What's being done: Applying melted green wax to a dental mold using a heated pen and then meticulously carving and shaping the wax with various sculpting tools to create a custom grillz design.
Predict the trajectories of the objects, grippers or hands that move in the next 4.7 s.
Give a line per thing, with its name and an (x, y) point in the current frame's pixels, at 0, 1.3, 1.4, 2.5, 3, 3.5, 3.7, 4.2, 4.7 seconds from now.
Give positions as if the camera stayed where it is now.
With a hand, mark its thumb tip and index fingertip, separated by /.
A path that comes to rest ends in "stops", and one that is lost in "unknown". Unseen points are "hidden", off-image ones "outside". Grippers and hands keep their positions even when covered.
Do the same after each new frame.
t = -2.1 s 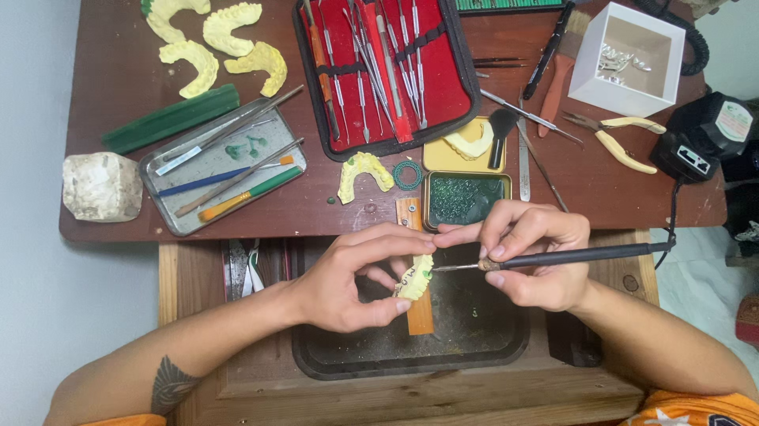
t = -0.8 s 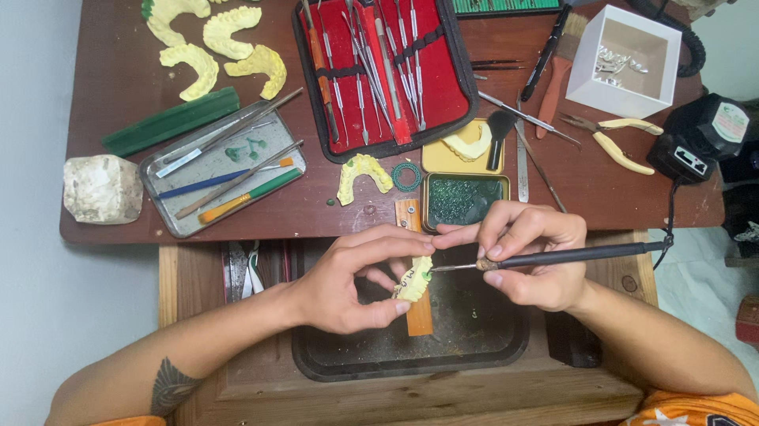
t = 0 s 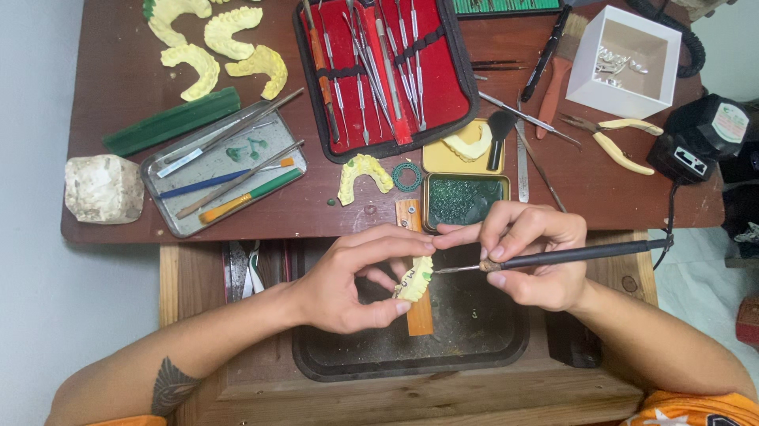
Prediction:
yellow dental mold with green wax spots: (416, 278) (416, 270) (414, 267) (410, 256) (407, 268) stops
black corded heated wax pen: (551, 258) (568, 232) (577, 219) (571, 213) stops
left hand: (404, 308)/(428, 251) (410, 309)/(427, 249) (411, 307)/(425, 248) (414, 295)/(412, 231) (413, 291)/(404, 246) (412, 286)/(406, 244) stops
right hand: (486, 281)/(497, 263) (503, 246)/(517, 224) (513, 229)/(528, 208) (500, 205)/(514, 198) stops

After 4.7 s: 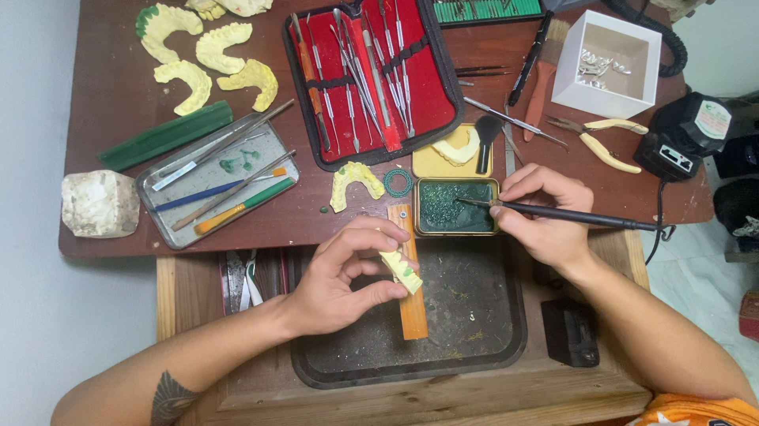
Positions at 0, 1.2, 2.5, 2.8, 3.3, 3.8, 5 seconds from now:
black corded heated wax pen: (560, 214) (560, 214) (560, 215) (560, 215) (560, 215) (560, 215) (575, 220)
right hand: (491, 205)/(504, 199) (490, 205)/(502, 199) (492, 204)/(503, 199) (492, 203)/(503, 198) (492, 205)/(503, 200) (490, 204)/(503, 199) (517, 211)/(530, 197)

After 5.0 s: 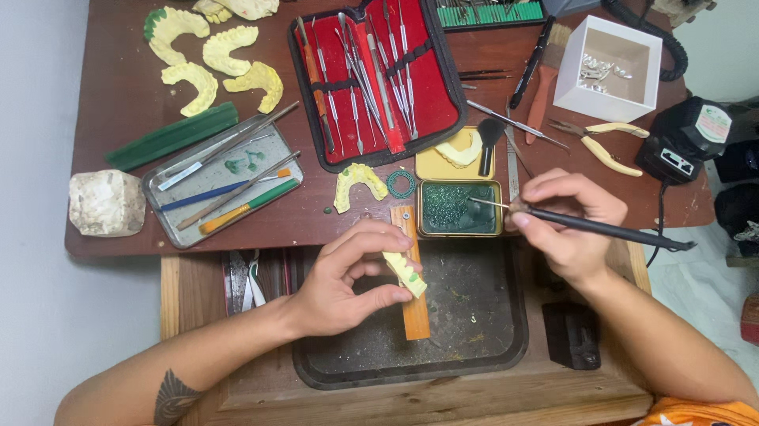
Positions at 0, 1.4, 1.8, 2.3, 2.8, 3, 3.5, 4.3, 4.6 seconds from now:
black corded heated wax pen: (576, 222) (529, 282) (529, 280) (528, 280) (528, 278) (529, 276) stops
right hand: (518, 213)/(531, 199) (482, 297)/(494, 275) (481, 294)/(492, 275) (482, 293)/(493, 274) (484, 291)/(494, 272) (486, 289)/(495, 269) (481, 290)/(490, 271) (485, 287)/(493, 268) (488, 285)/(496, 266)

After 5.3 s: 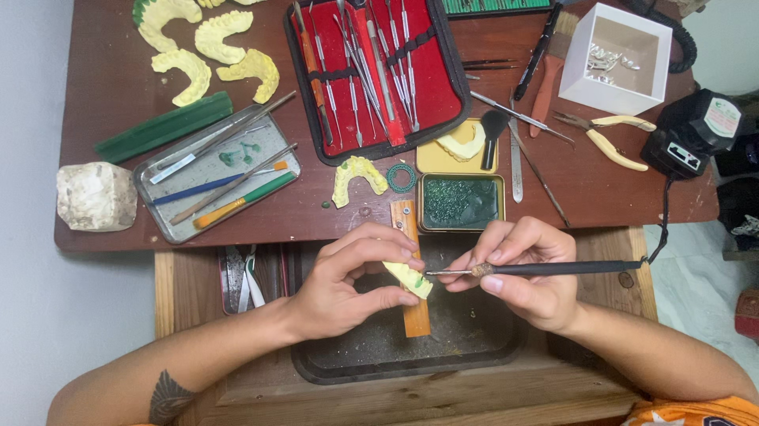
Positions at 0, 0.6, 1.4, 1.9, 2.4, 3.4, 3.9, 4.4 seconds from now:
yellow dental mold with green wax spots: (409, 278) (406, 268) (405, 252) (410, 249) stops
black corded heated wax pen: (535, 269) (561, 231) (568, 214) (563, 213) (570, 218) stops
left hand: (415, 296)/(413, 258) (414, 297)/(416, 242) (412, 289)/(403, 225) (409, 290)/(406, 220) (412, 291)/(409, 225) stops
right hand: (489, 282)/(499, 263) (502, 236)/(514, 215) (499, 205)/(514, 195) (499, 201)/(510, 196) (501, 205)/(516, 198) (505, 203)/(522, 203) stops

